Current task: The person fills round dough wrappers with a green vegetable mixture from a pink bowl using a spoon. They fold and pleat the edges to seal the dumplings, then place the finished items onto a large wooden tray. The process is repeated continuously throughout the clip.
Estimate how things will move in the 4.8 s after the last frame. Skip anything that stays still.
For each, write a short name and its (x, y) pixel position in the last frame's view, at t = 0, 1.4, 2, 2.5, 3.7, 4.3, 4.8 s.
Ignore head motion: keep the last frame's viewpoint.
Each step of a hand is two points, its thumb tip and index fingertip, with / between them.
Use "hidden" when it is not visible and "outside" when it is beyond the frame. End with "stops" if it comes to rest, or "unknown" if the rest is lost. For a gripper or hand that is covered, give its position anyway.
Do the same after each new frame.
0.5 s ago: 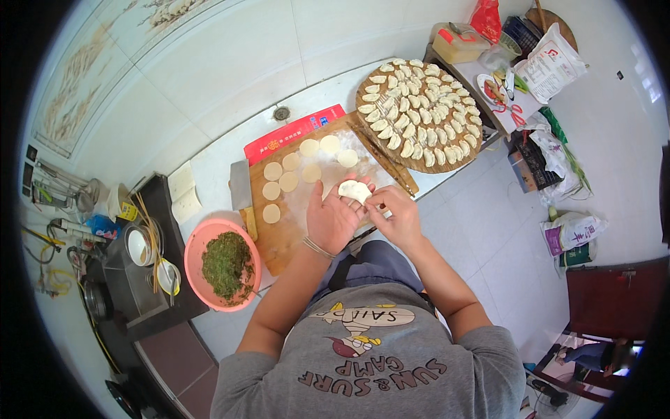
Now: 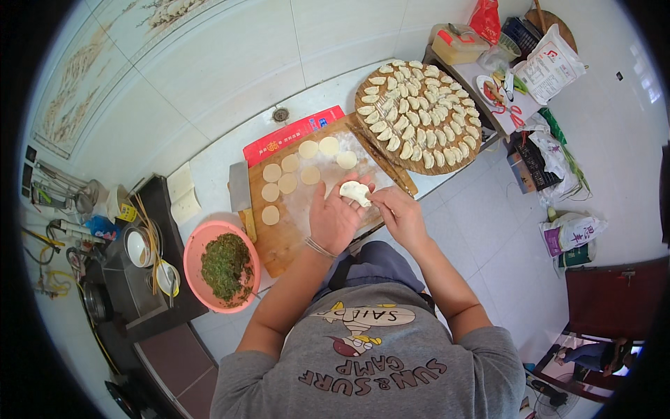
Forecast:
pleated white dumpling: (355, 192) (365, 201) (362, 201) (364, 207) (284, 205) (282, 205) (242, 224)
left hand: (319, 181)/(357, 175) (340, 183)/(371, 184) (338, 183)/(370, 186) (343, 187)/(371, 191) (256, 194)/(288, 187) (255, 197)/(285, 189) (217, 218)/(242, 210)
right hand: (377, 204)/(376, 198) (384, 205)/(381, 202) (383, 205)/(376, 200) (377, 208)/(374, 201) (416, 171)/(418, 162) (436, 175)/(437, 167) (442, 173)/(444, 162)

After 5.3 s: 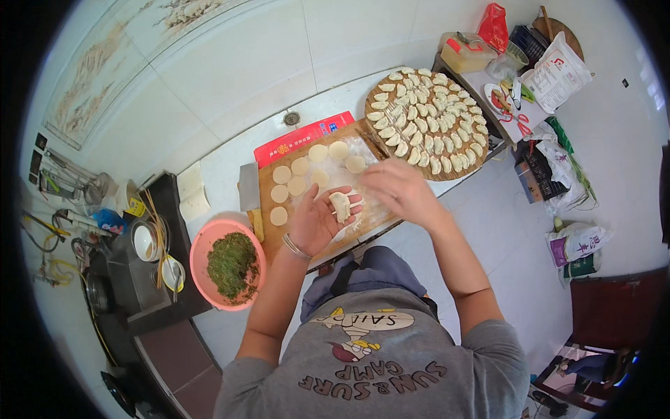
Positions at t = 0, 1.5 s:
pleated white dumpling: (340, 205) (368, 216)
left hand: (314, 183)/(350, 189) (357, 189)/(384, 200)
right hand: (373, 190)/(367, 180) (380, 211)/(380, 209)

